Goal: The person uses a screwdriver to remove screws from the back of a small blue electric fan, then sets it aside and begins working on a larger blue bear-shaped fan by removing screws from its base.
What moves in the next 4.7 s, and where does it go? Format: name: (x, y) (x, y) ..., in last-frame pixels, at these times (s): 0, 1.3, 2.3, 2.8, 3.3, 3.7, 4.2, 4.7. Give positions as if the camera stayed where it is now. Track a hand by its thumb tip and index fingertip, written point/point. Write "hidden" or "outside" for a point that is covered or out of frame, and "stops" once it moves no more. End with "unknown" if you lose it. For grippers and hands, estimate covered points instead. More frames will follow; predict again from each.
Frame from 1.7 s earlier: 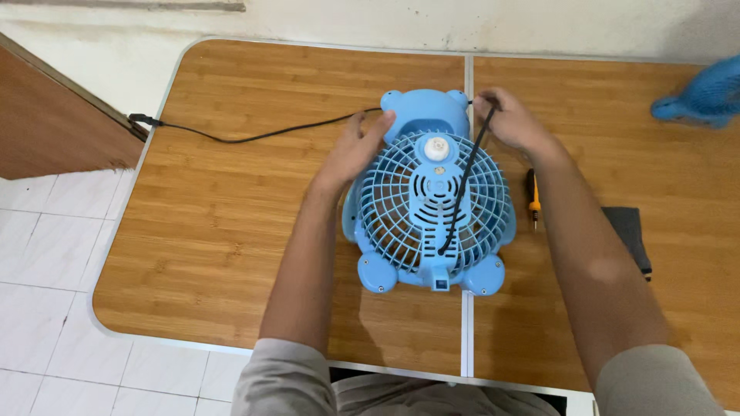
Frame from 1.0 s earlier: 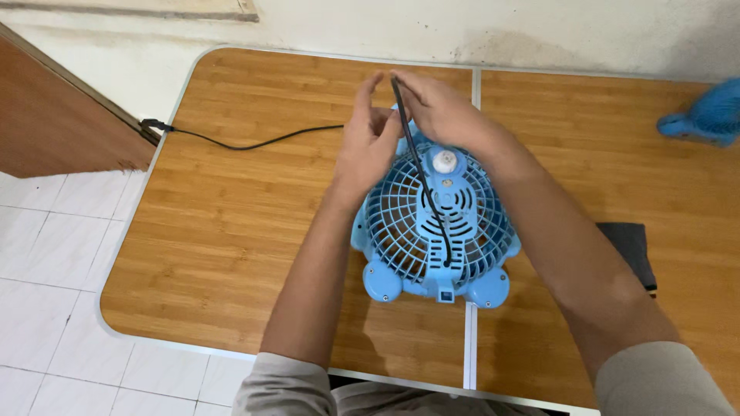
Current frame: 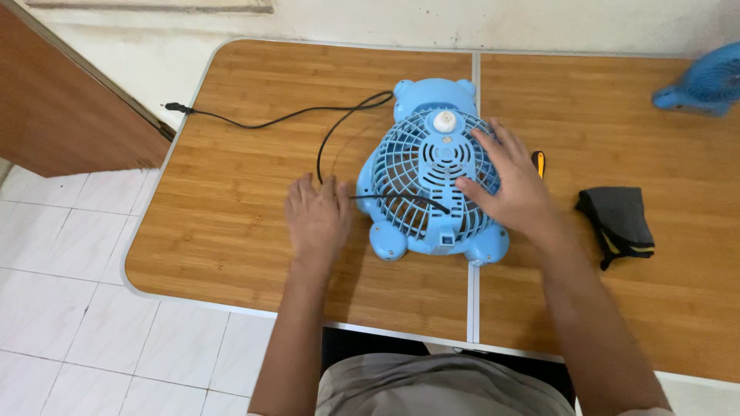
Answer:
blue bear-shaped fan: (436, 173) (436, 173) (444, 126) (451, 133) (462, 136) (460, 143) (451, 127) (451, 127)
orange and black screwdriver: (539, 165) (567, 156) (586, 178) (576, 173) (553, 165) (550, 164) (539, 154) (558, 163)
left hand: (345, 183)/(330, 174) (405, 230)/(357, 189) (401, 236)/(382, 199) (402, 235)/(381, 198) (412, 239)/(386, 198) (411, 235)/(388, 196) (459, 254)/(446, 220) (486, 231)/(483, 205)
right hand: (456, 184)/(476, 131) (560, 170)/(558, 169) (559, 184)/(560, 169) (558, 184)/(555, 173) (549, 178)/(544, 164) (550, 172)/(538, 162) (537, 166)/(532, 157) (538, 174)/(543, 166)

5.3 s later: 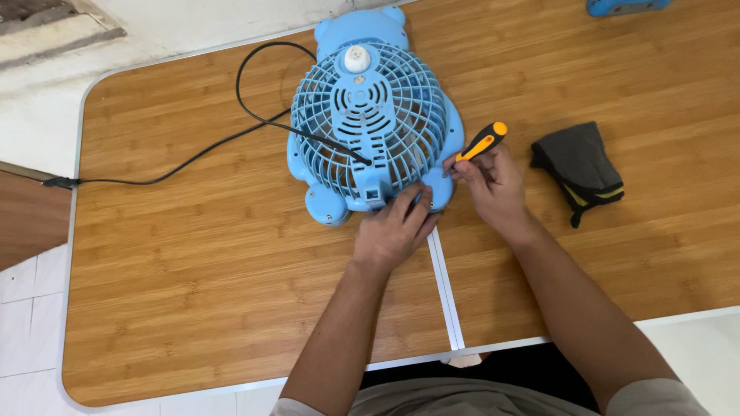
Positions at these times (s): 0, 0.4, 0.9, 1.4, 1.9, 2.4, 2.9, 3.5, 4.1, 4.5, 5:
orange and black screwdriver: (478, 146) (475, 150) (462, 147) (450, 151) (449, 146) (459, 149) (453, 142) (459, 143) (457, 140) (466, 140) (445, 146)
right hand: (460, 163)/(467, 153) (458, 165)/(465, 156) (450, 170)/(478, 121) (435, 167)/(449, 123) (444, 167)/(449, 119) (444, 169)/(463, 119) (437, 171)/(461, 116) (439, 171)/(466, 112) (442, 163)/(457, 114) (454, 160)/(479, 99) (444, 165)/(449, 137)

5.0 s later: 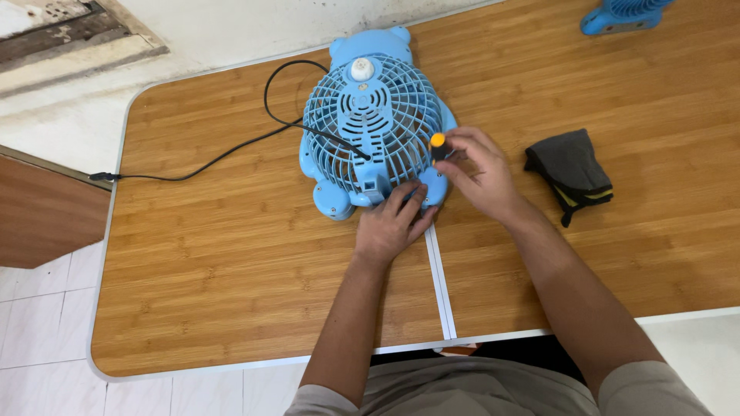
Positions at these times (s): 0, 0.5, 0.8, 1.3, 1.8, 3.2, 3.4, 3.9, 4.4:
right hand: (437, 166)/(441, 141) (441, 165)/(454, 121) (446, 160)/(457, 114) (443, 164)/(461, 112) (443, 165)/(447, 125) (436, 177)/(441, 137) (437, 174)/(435, 145) (436, 179)/(439, 152) (443, 169)/(452, 124)

